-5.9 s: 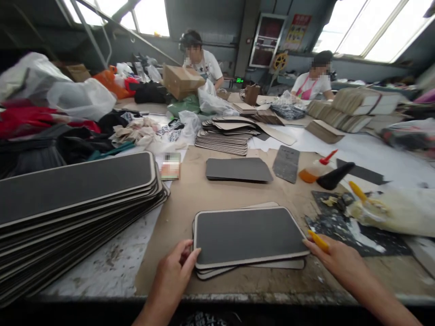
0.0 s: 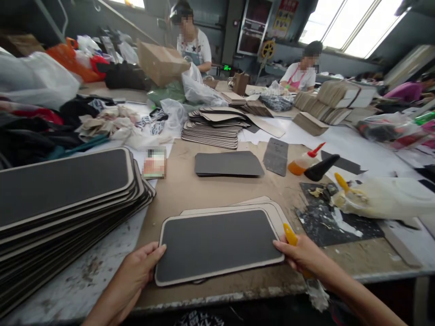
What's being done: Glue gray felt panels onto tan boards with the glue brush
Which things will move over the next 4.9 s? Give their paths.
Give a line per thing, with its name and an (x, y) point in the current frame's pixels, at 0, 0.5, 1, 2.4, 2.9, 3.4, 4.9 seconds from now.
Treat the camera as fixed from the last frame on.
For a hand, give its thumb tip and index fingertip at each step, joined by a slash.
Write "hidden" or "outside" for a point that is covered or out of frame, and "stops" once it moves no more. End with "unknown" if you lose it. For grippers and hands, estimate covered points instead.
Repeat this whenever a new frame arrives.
yellow-handled glue brush: (300, 258) (277, 224) (245, 177) (145, 166) (210, 199) (236, 224) (226, 257)
tan board faced with gray felt: (219, 244) (221, 253) hidden outside (50, 188) stops

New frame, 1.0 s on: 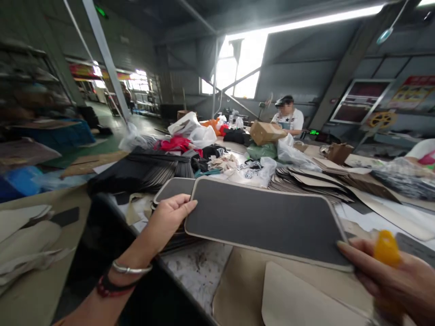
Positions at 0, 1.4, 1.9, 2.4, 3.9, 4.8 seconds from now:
yellow-handled glue brush: (387, 272) (268, 209) (331, 269) (354, 325) outside outside
tan board faced with gray felt: (262, 220) (205, 189) (268, 212) stops
left hand: (202, 204)/(202, 206) (169, 182)/(163, 186) unknown
right hand: (336, 244)/(348, 264) (249, 201)/(256, 212) (326, 242)/(319, 262) (356, 313)/(351, 319) outside outside

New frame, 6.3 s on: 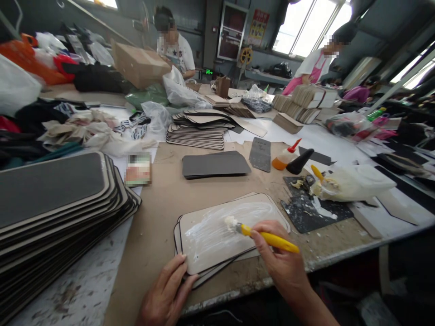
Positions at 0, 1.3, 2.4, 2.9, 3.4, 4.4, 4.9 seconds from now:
yellow-handled glue brush: (260, 235) (247, 171) (305, 158) hidden (300, 244) (279, 215) (279, 213)
gray felt panel: (216, 164) (216, 164) (217, 152) (268, 228) (221, 264) (231, 232) (235, 227)
left hand: (190, 282)/(189, 266) (189, 200)/(189, 191) unknown
right hand: (257, 234)/(253, 236) (247, 172)/(246, 171) (286, 139)/(292, 138) unknown

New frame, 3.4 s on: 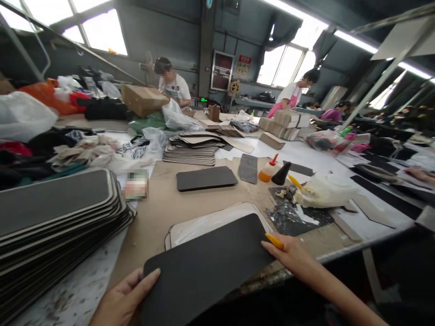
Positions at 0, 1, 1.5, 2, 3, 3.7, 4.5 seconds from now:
yellow-handled glue brush: (275, 242) (264, 222) (263, 220) (263, 219) (256, 226) (257, 224) (260, 220)
tan board: (211, 226) (211, 226) (211, 226) (211, 226) (204, 232) (203, 232) (208, 229)
gray felt panel: (207, 267) (219, 239) (222, 234) (224, 232) (209, 245) (215, 240) (209, 245)
right hand: (264, 239)/(270, 250) (259, 222)/(261, 228) (259, 221)/(262, 230) (258, 221)/(261, 228) (252, 229)/(256, 237) (251, 229)/(257, 235) (252, 224)/(257, 227)

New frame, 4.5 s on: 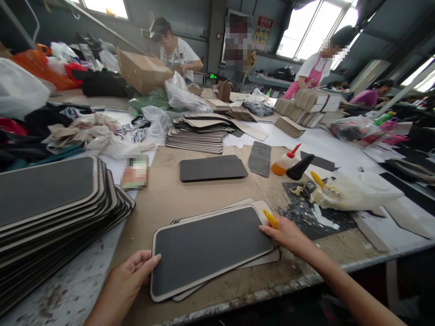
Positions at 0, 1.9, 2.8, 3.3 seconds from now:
yellow-handled glue brush: (272, 221) hidden (289, 230) (146, 161)
tan board: (212, 247) (208, 257) (210, 250) outside
gray felt panel: (212, 246) (209, 252) (214, 245) outside
left hand: (167, 255)/(162, 260) (158, 260)/(161, 260) (138, 268)/(151, 259) unknown

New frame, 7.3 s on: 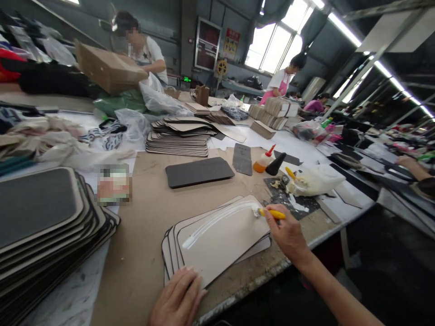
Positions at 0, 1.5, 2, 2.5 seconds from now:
yellow-handled glue brush: (269, 213) (257, 250) (281, 217) (270, 200)
left hand: (195, 293)/(201, 280) (185, 296)/(193, 289) unknown
right hand: (267, 211)/(266, 211) (249, 252)/(245, 248) (277, 213)/(276, 214) (265, 197)/(259, 202)

